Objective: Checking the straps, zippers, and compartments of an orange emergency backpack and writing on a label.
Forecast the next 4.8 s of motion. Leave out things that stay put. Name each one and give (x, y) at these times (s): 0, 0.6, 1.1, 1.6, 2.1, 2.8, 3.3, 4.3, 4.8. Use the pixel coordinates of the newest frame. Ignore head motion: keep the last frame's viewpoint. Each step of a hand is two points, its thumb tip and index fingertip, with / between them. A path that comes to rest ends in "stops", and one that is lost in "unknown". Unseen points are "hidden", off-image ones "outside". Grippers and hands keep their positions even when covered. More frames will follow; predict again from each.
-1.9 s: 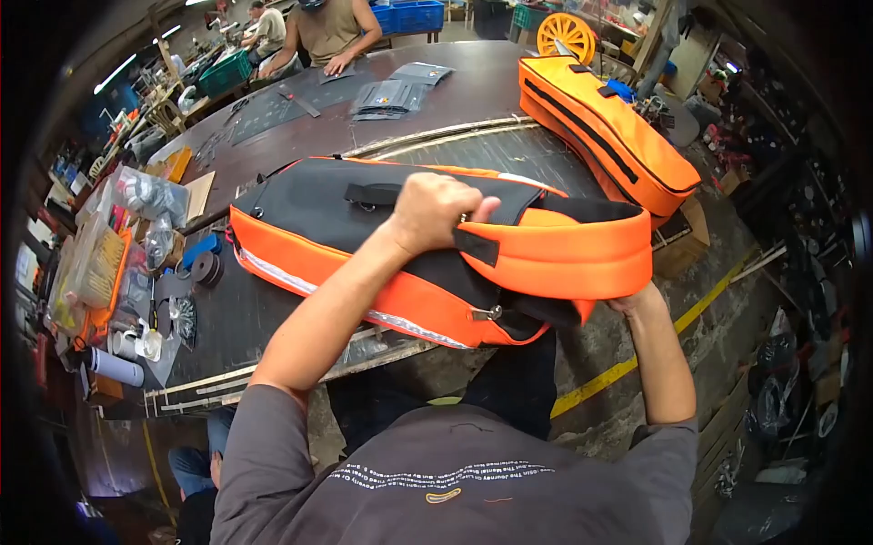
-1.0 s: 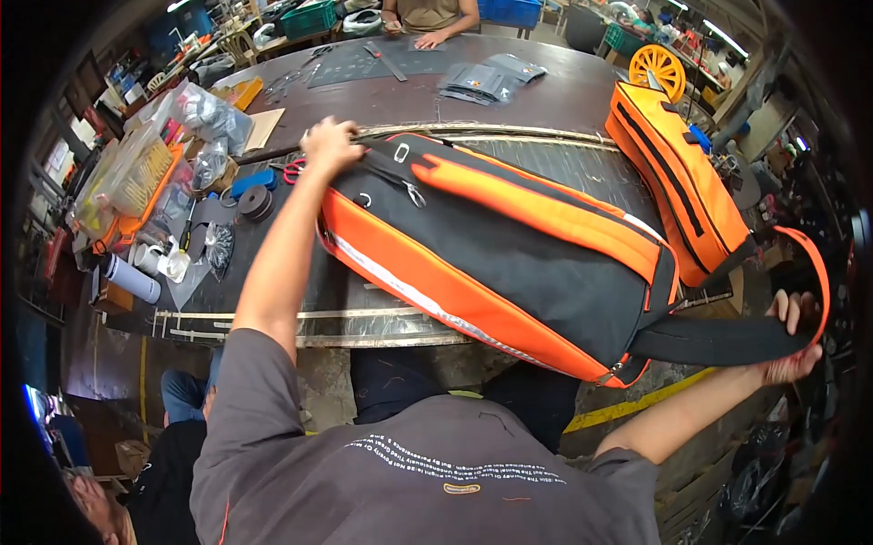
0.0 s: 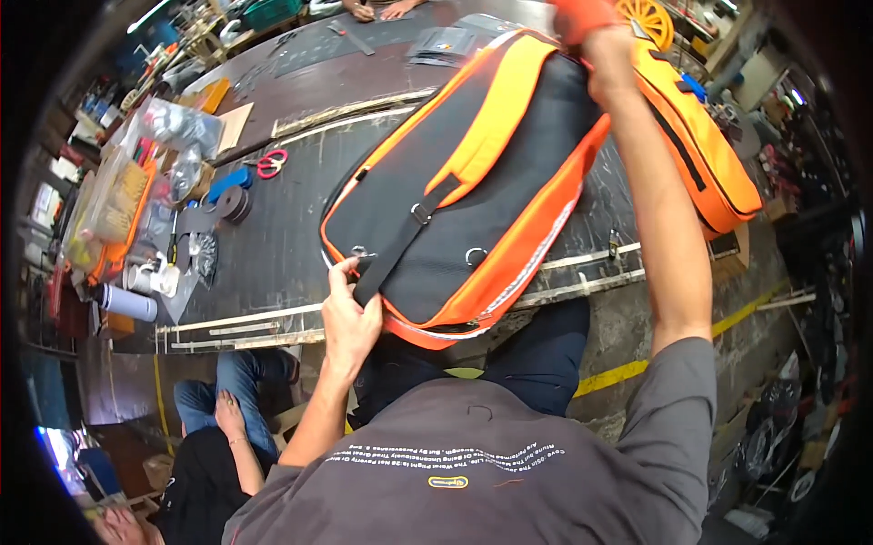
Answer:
small thread snips: (614, 245) (614, 245) (614, 245) (614, 245) (614, 245) (614, 245) (590, 251) (511, 270) (509, 261)
left hand: (369, 287)/(355, 264) (371, 268)/(346, 217) (436, 260)/(427, 228) (432, 263)/(425, 230) (376, 165)/(451, 183) (419, 224)/(429, 190) (414, 274)/(411, 235) (451, 248)/(463, 242) (444, 250)/(448, 247)
right hand: outside (667, 56)/(590, 34) (513, 92)/(515, 66) outside (479, 167)/(468, 161) (550, 284)/(543, 274) (619, 236)/(622, 232) (493, 276)/(506, 262) (487, 258)/(495, 246)

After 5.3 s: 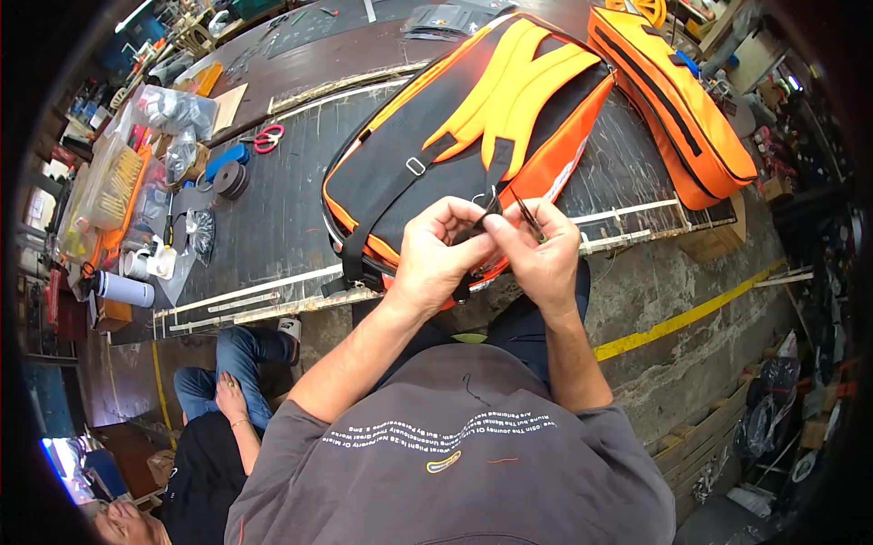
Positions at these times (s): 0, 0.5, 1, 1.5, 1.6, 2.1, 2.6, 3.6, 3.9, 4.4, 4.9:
small thread snips: (529, 218) (529, 219) (528, 215) (524, 214) (521, 214) (515, 215) (495, 235) (524, 189) (513, 197) (511, 199) (505, 200)
left hand: (495, 235)/(484, 216) (477, 208)/(460, 188) (482, 213)/(454, 182) (485, 218)/(459, 178) (487, 219)/(461, 174) (458, 181)/(445, 161) (445, 157)/(431, 141) (458, 175)/(450, 158) (457, 180)/(450, 159) (471, 187)/(453, 151) (471, 193)/(454, 152)
right hand: (491, 223)/(503, 221) (526, 212)/(515, 207) (517, 222)/(529, 215) (516, 224)/(529, 215) (516, 224)/(530, 216) (492, 227)/(479, 220) (460, 249)/(463, 252) (497, 185)/(492, 190) (504, 193)/(499, 203) (503, 199)/(511, 205) (506, 201)/(511, 208)

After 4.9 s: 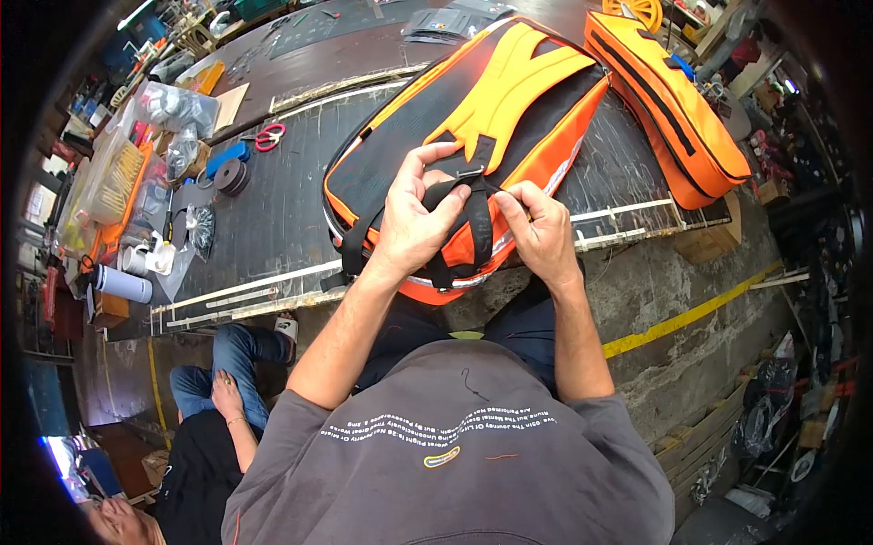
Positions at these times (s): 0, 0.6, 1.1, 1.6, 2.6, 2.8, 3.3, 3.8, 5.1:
small thread snips: (502, 195) (514, 165) (523, 211) (524, 215) (551, 215) (563, 206) (579, 238) (573, 216) (576, 238)
left hand: (470, 187)/(453, 148) (460, 192)/(453, 175) (462, 199)/(474, 194) (473, 216)/(481, 202) (470, 227)/(477, 201) (474, 228)/(485, 208) (504, 233)/(502, 210) (509, 223)/(506, 192) (471, 163)/(499, 183)
right hand: (503, 196)/(508, 204) (483, 177)/(499, 178) (502, 209)/(518, 205) (501, 213)/(514, 212) (537, 207)/(543, 206) (560, 204)/(562, 197) (533, 250)/(556, 243) (549, 214)/(553, 199) (565, 216)/(561, 221)

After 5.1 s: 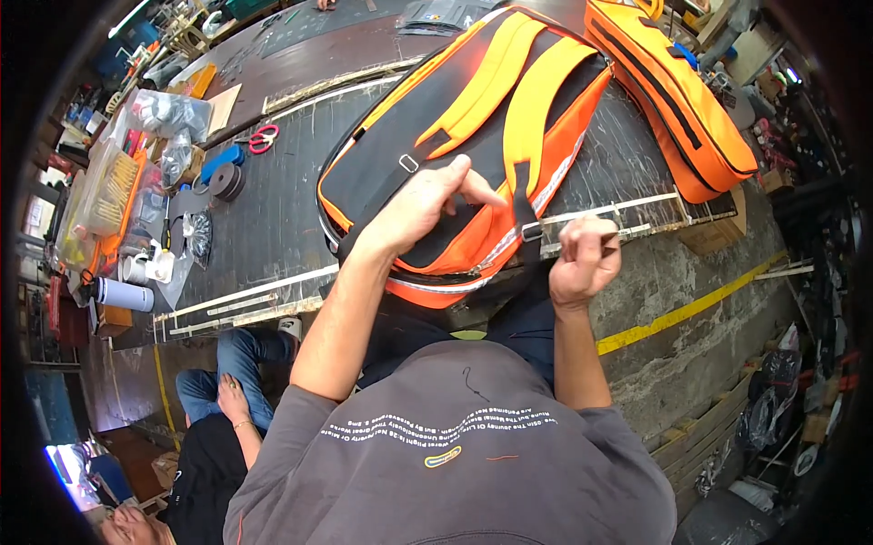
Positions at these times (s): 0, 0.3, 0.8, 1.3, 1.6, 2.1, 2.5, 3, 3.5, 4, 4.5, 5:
small thread snips: (580, 243) (535, 223) (564, 214) (521, 163) (472, 121) (464, 122) (450, 130) (446, 132) (444, 132) (446, 132) (445, 132) (473, 110)
left hand: (467, 165)/(498, 185) (496, 202)/(485, 181) (389, 134)/(391, 146) (431, 138)/(424, 138) (426, 123)/(422, 125) (428, 119)/(425, 123) (425, 121)/(424, 127) (426, 122)/(426, 129) (426, 124)/(428, 131) (426, 123)/(428, 132) (426, 125)/(429, 132) (330, 107)/(349, 112)
right hand: (568, 219)/(564, 224) (536, 210)/(535, 218) (558, 209)/(561, 185) (508, 171)/(517, 147) (463, 124)/(473, 107) (454, 121)/(465, 111) (450, 136)/(454, 128) (448, 136)/(451, 131) (445, 135)/(450, 130) (447, 136)/(451, 129) (446, 135)/(452, 131) (461, 108)/(471, 102)

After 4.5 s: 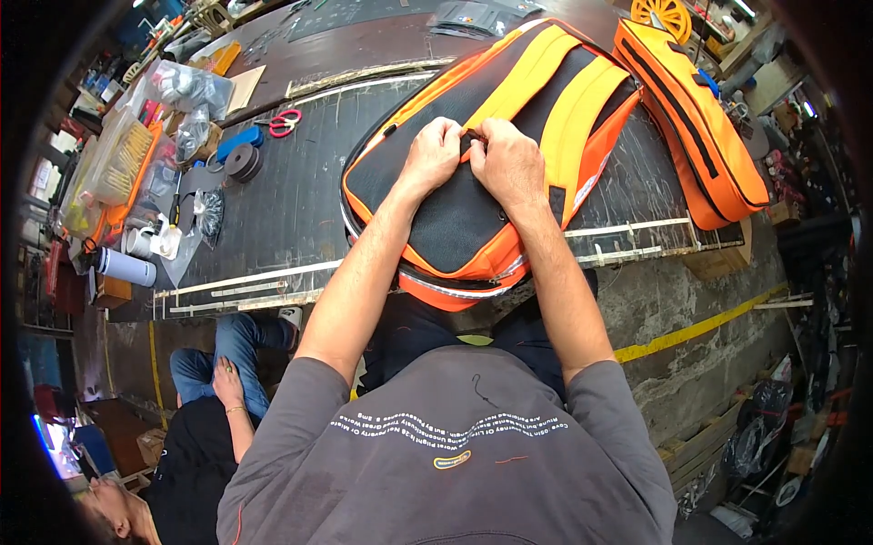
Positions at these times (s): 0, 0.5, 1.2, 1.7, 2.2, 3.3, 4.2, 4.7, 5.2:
small thread snips: (476, 136) (506, 118) (504, 116) (527, 128) (517, 126) (607, 122) (598, 130) (602, 127) (610, 111)
left hand: (455, 127)/(457, 134) (364, 98)/(382, 106) (424, 119)/(426, 126) (446, 133)/(461, 132) (445, 121)/(460, 126) (547, 95)/(588, 56) (552, 148)/(579, 95) (557, 152)/(577, 115) (566, 151)/(573, 126)
right hand: (477, 140)/(483, 137) (496, 115)/(504, 110) (495, 112)/(494, 106) (529, 110)/(519, 97) (490, 124)/(494, 107) (568, 109)/(587, 95) (584, 122)/(578, 125) (589, 124)/(582, 130) (597, 109)/(587, 114)

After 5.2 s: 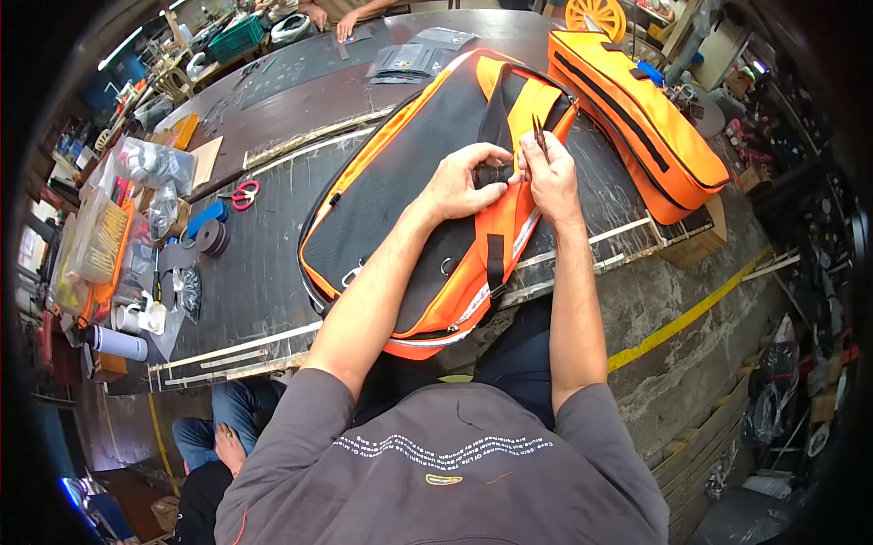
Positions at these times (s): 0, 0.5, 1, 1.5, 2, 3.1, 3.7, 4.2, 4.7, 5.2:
small thread snips: (539, 136) (562, 168) (528, 195) (527, 197) (526, 199) (547, 200) (529, 207) (559, 182) (550, 195) (546, 194)
left hand: (503, 185)/(506, 159) (503, 180)/(500, 176) (507, 173)/(498, 170) (510, 174)/(500, 170) (510, 174)/(500, 170) (494, 159)/(490, 170) (492, 159)/(495, 154) (522, 190)/(529, 173) (521, 189)/(528, 182) (521, 192)/(528, 185)
right hand: (525, 137)/(517, 144) (546, 154)/(544, 157) (524, 198)/(535, 195) unknown

